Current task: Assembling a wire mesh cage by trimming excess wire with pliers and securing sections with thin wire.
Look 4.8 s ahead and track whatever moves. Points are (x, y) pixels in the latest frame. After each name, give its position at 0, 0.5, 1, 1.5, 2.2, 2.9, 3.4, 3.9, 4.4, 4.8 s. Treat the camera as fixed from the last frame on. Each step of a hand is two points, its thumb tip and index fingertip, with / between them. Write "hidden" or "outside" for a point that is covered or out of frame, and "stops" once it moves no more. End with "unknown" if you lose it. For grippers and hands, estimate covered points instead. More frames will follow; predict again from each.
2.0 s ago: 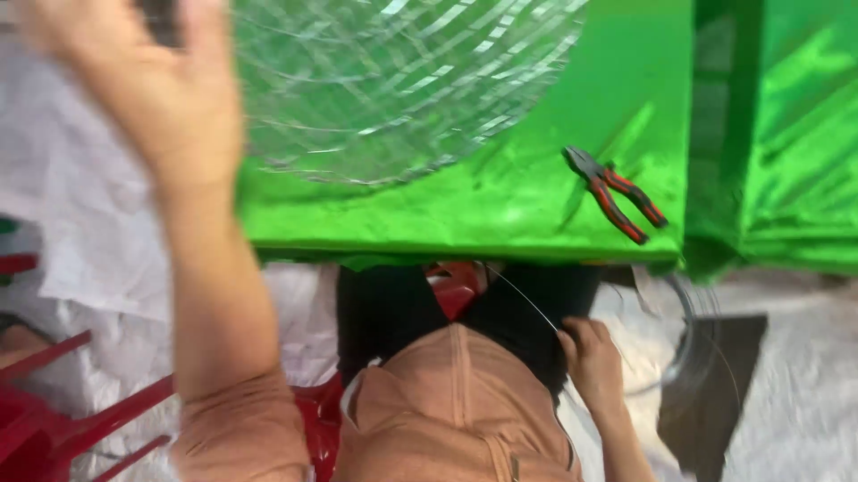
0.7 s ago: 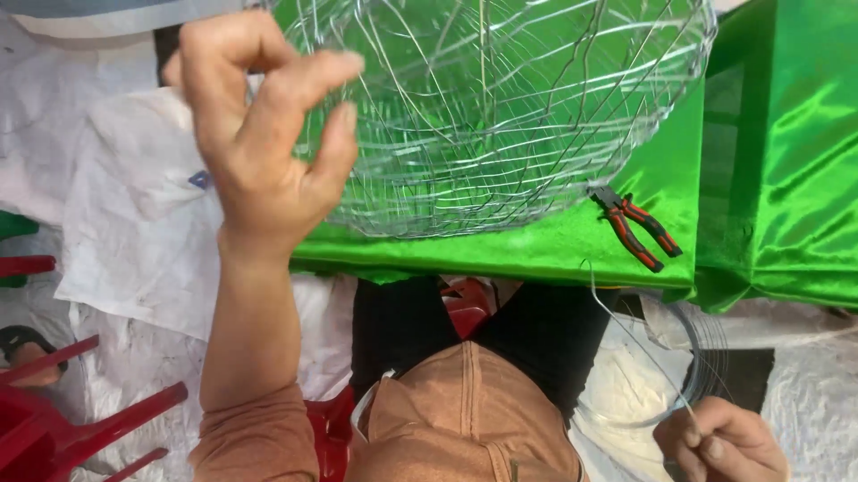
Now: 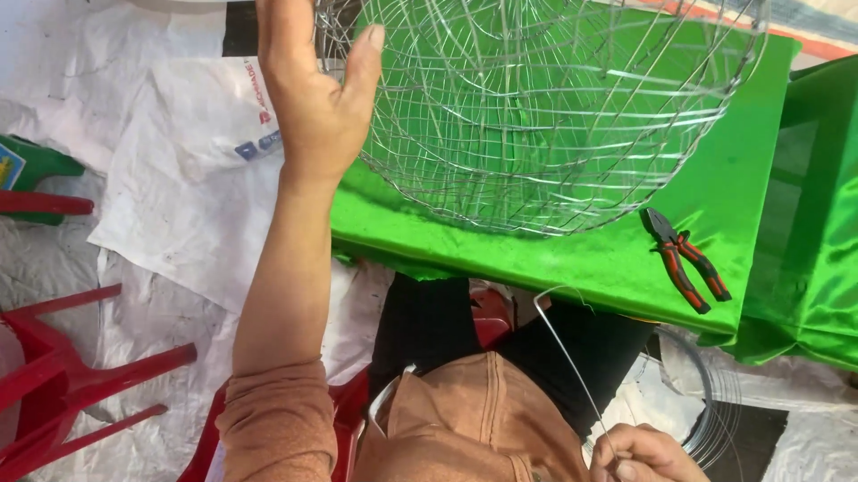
wire mesh cage: (530, 94) (542, 96) (530, 97) (522, 94) (506, 104) (509, 106) (554, 121) (576, 128) (592, 133) (599, 147)
length of thin wire: (543, 315) (455, 262) (453, 276) (428, 281) (524, 262) (546, 328) (495, 259) (495, 275) (501, 285) (475, 293)
left hand: (375, 21)/outside (443, 106)/(453, 75) (506, 241)/(481, 198) (466, 208)/(450, 218) (497, 244)/(493, 259) (354, 110)/(329, 32) (399, 113)/(410, 51) (450, 103)/(438, 58) (460, 101)/(452, 74) (461, 78)/(445, 91)
right hand: (618, 463)/(596, 460) (521, 388)/(507, 380) (457, 350)/(447, 345) (449, 374)/(430, 360) (637, 286)/(642, 262) (627, 247)/(616, 219) (486, 250)/(470, 229) (471, 241)/(459, 228) (476, 236)/(460, 225) (457, 290)/(445, 290)

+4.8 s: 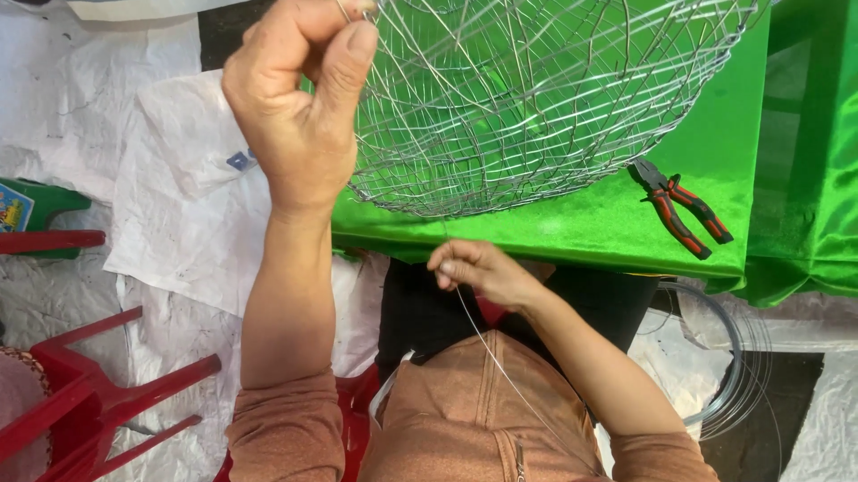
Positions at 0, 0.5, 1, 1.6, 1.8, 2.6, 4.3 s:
wire mesh cage: (530, 80) (499, 88) (486, 90) (487, 89) (488, 89) (484, 83) hidden
length of thin wire: (449, 261) (386, 249) (454, 256) (468, 241) (468, 241) (470, 238) (538, 261)
left hand: (363, 25)/(361, 46) outside/(279, 47) outside/(260, 41) outside/(250, 44) outside/(255, 35) outside/(278, 14) unknown
right hand: (444, 264)/(433, 266) (437, 288)/(408, 256) (437, 250)/(426, 247) (452, 232)/(448, 221) (452, 231)/(449, 219) (458, 238)/(446, 227) (533, 290)/(520, 268)

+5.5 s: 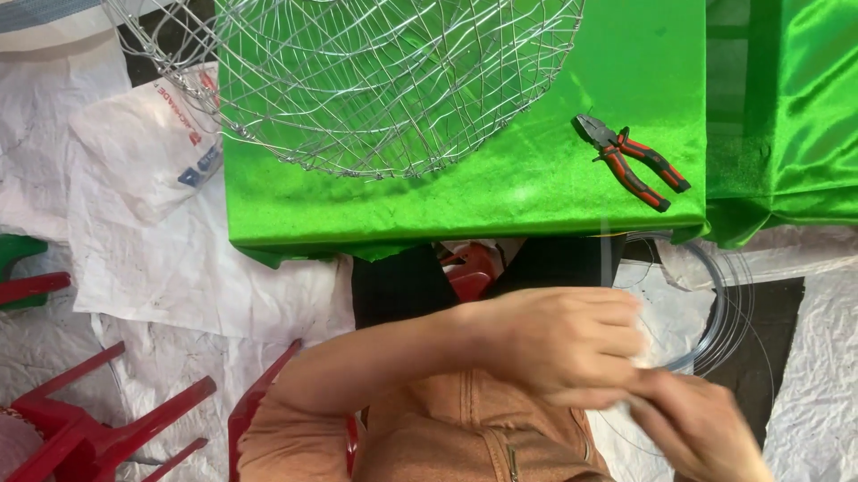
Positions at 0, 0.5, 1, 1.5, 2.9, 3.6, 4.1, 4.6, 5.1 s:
red and black pliers: (627, 159) (627, 159) (621, 152) (626, 271) (448, 288) (444, 292) (441, 317) (448, 303) (460, 306)
length of thin wire: (623, 375) (478, 307) (502, 282) (486, 256) (477, 244) (473, 254) (477, 274) (476, 264) (477, 278)
left hand: (631, 398)/(616, 378) (702, 467)/(684, 476) (465, 288)/(442, 316) (443, 255)/(424, 279) (425, 250)/(414, 284) (424, 260)/(412, 274) (447, 277)/(436, 277) (447, 266)/(443, 267) (455, 270)/(448, 270)
right hand: (631, 405)/(625, 396) (738, 447)/(700, 423) (612, 177)/(635, 164) (649, 324)/(583, 258) (436, 338)/(444, 321) (427, 335)/(440, 318) (416, 344)/(417, 319) (431, 316)/(430, 291) (458, 329)/(459, 296)

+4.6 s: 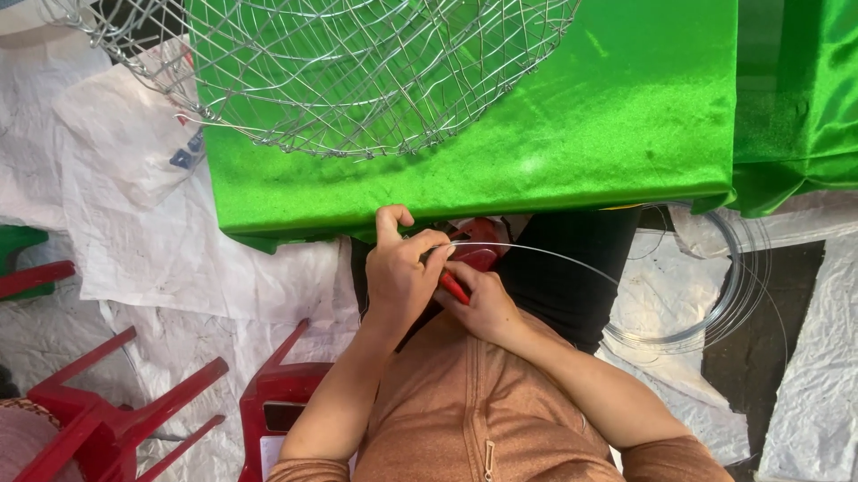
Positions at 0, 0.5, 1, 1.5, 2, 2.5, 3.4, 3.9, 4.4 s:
red and black pliers: (452, 284) (464, 287) (539, 341) (614, 112) (610, 126) stops
length of thin wire: (480, 244) (481, 258) (462, 243) (470, 230) (477, 252) (511, 297) (517, 262) (511, 254) (502, 261)
left hand: (448, 247)/(445, 248) (457, 250)/(450, 251) (429, 232)/(422, 233) (418, 232)/(415, 225) (402, 241)/(406, 238) (414, 290)/(425, 296) (464, 261)/(465, 267) (472, 279)/(469, 260) (488, 307)/(481, 293)
right hand: (434, 298)/(433, 272) (462, 311)/(463, 277) (529, 342)/(526, 334) (603, 149)/(633, 124) (628, 319)/(606, 315) (745, 371)/(741, 387) (748, 318)/(738, 357) (581, 264)/(581, 280) (542, 259)/(561, 234)

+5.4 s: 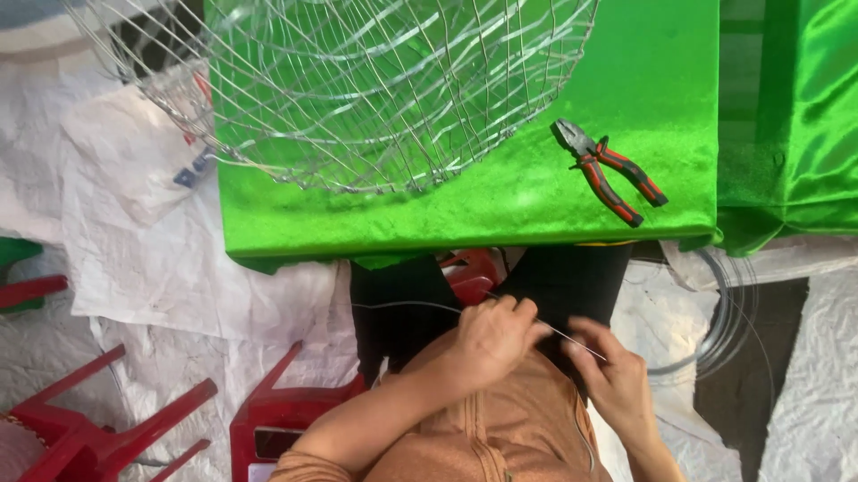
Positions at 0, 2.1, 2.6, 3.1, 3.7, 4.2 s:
length of thin wire: (547, 327) (500, 286) (379, 345) (412, 356) (338, 238) (366, 215)
left hand: (549, 327)/(524, 317) (445, 413)/(458, 406) outside (35, 397)/(55, 346) outside outside
right hand: (571, 344)/(570, 330) (459, 372)/(447, 319) (429, 334)/(409, 336) (473, 345)/(457, 341) (451, 244)/(436, 241) (426, 204)/(405, 206)

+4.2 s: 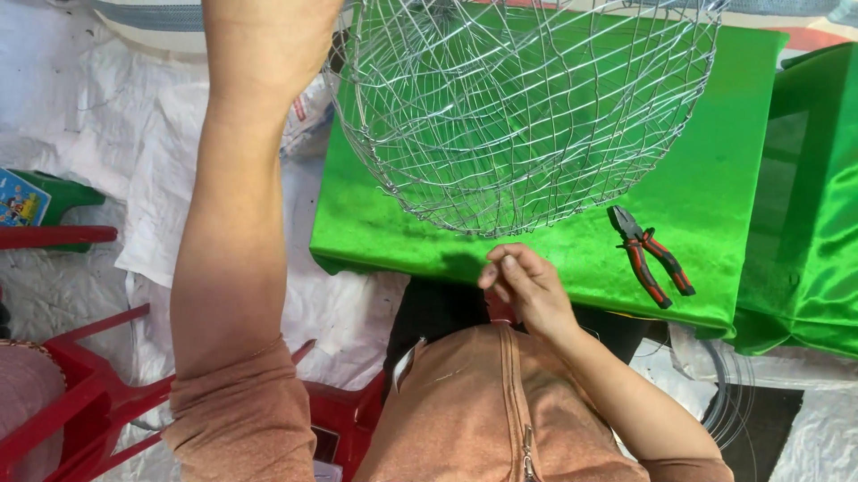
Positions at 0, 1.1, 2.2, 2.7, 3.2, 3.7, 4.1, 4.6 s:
length of thin wire: (485, 261) (494, 239) (475, 313) (484, 310) (490, 347) (491, 345) (508, 347) (509, 359)
left hand: outside/(287, 54) outside/(355, 7) (270, 304)/(228, 317) (282, 291)/(269, 278) (368, 418)/(370, 433) (343, 385)/(332, 377) (320, 306)/(297, 318) (269, 290)/(270, 270)
right hand: (507, 257)/(489, 255) (486, 235)/(475, 248) (488, 318)/(478, 313) (503, 318)/(494, 313) (504, 356)/(492, 359) (506, 352)/(493, 355) (545, 352)/(533, 350) (554, 374)/(542, 366)

